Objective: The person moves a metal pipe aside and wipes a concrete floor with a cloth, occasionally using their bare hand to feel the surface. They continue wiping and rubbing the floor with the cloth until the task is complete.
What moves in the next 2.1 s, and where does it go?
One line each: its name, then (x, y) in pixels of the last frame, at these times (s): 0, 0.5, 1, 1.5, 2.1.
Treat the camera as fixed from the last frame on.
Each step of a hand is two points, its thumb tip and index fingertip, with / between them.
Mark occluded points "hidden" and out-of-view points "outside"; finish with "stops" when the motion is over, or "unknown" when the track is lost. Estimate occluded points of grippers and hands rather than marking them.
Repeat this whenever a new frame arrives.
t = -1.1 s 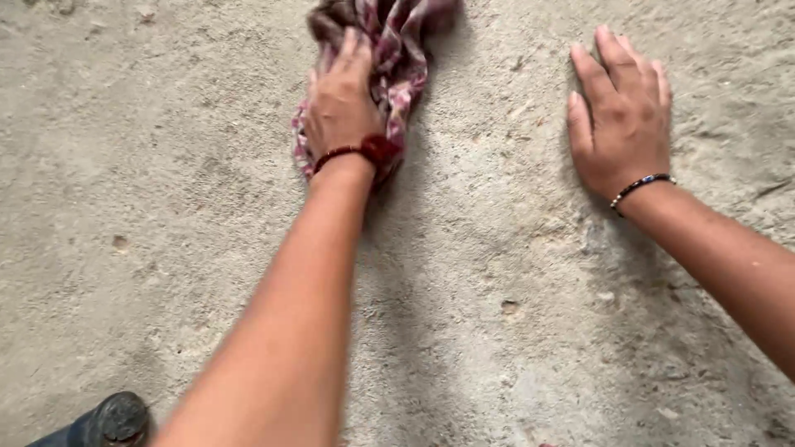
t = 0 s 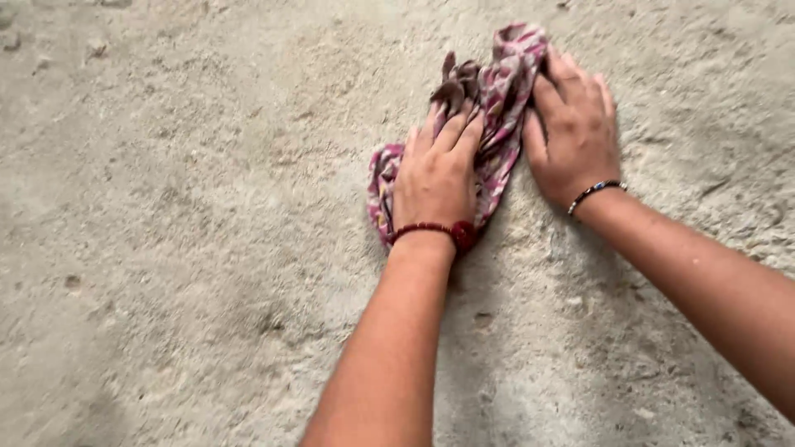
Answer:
pink patterned cloth: (470, 139) (455, 147) (452, 146) (454, 151) (378, 153)
left hand: (462, 154)/(481, 113) (452, 156)/(467, 115) (449, 157)/(462, 114) (448, 161)/(466, 124) (377, 163)/(384, 140)
right hand: (531, 113)/(535, 65) (516, 113)/(521, 77) (509, 114)/(515, 77) (520, 132)/(524, 95) (518, 125)/(518, 80)

